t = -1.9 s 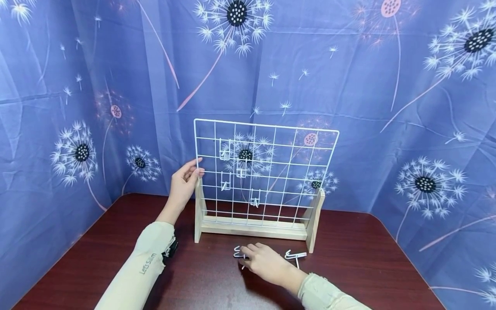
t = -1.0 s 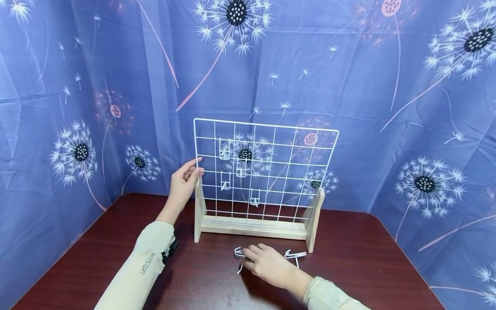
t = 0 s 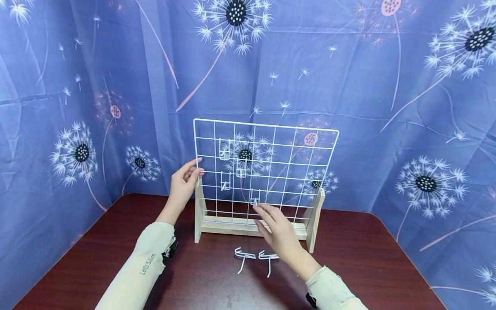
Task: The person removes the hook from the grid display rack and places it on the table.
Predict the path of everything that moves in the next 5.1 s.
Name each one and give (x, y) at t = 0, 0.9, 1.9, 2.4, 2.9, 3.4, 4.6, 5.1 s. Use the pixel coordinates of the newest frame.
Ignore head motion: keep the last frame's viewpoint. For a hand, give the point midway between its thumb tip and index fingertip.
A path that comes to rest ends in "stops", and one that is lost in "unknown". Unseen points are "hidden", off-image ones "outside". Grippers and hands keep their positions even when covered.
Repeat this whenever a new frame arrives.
white metal hook: (255, 198) (255, 200) (255, 197) (259, 194) (256, 197) (246, 203) (231, 215) (228, 221)
right hand: (257, 214) (256, 203) (257, 198) (260, 196) (258, 198) (248, 206) (231, 221) (229, 226)

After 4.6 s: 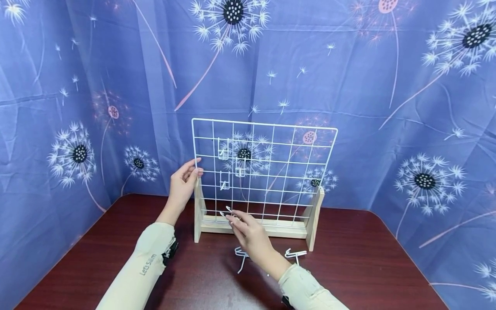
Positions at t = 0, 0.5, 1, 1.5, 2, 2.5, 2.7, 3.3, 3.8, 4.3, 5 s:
white metal hook: (230, 214) (227, 220) (220, 230) (218, 238) (219, 243) (219, 247) (219, 247) (218, 250) (216, 252) (216, 253) (221, 254)
right hand: (231, 221) (228, 226) (222, 235) (220, 242) (220, 247) (221, 252) (222, 253) (222, 258) (223, 260) (222, 262) (224, 249)

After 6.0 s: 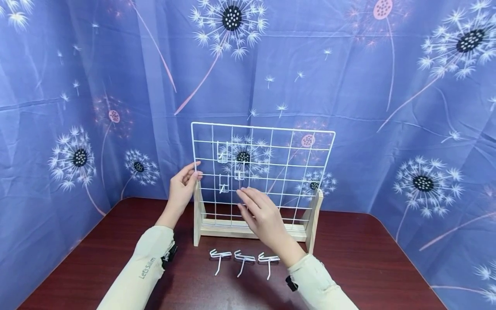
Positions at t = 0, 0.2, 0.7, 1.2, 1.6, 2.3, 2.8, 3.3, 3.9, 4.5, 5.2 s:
white metal hook: (239, 174) (239, 174) (239, 174) (239, 174) (239, 173) (240, 171) (242, 166) (243, 164) (246, 167) (252, 173) (263, 185)
right hand: (240, 198) (245, 190) (246, 178) (240, 173) (240, 174) (240, 174) (242, 170) (244, 171) (248, 174) (254, 179) (266, 192)

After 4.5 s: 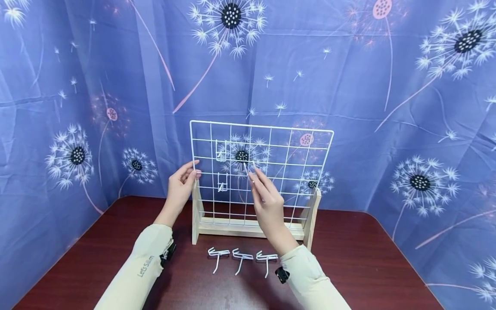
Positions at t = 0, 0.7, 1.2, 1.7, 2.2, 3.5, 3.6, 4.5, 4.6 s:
white metal hook: (251, 172) (261, 183) (265, 193) (268, 201) (272, 212) (282, 248) (281, 251) (280, 267) (280, 268)
right hand: (253, 178) (265, 191) (271, 201) (272, 210) (278, 223) (290, 260) (290, 263) (291, 278) (291, 279)

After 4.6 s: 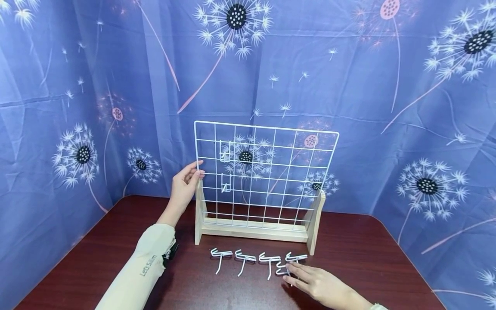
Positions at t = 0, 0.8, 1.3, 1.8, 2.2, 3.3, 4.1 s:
right hand: (294, 282) (293, 286) (292, 288) (293, 292) (295, 292) (271, 251) (256, 225)

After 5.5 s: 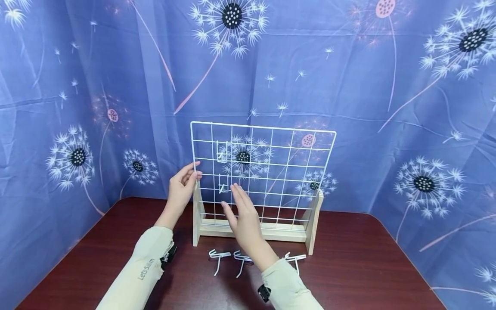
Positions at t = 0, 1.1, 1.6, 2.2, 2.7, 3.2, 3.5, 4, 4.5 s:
white metal hook: (223, 185) (223, 183) (223, 183) (223, 180) (228, 188) (231, 195) (234, 199) (240, 207) (242, 214)
right hand: (229, 195) (221, 191) (222, 190) (222, 188) (230, 195) (236, 204) (240, 210) (246, 217) (248, 223)

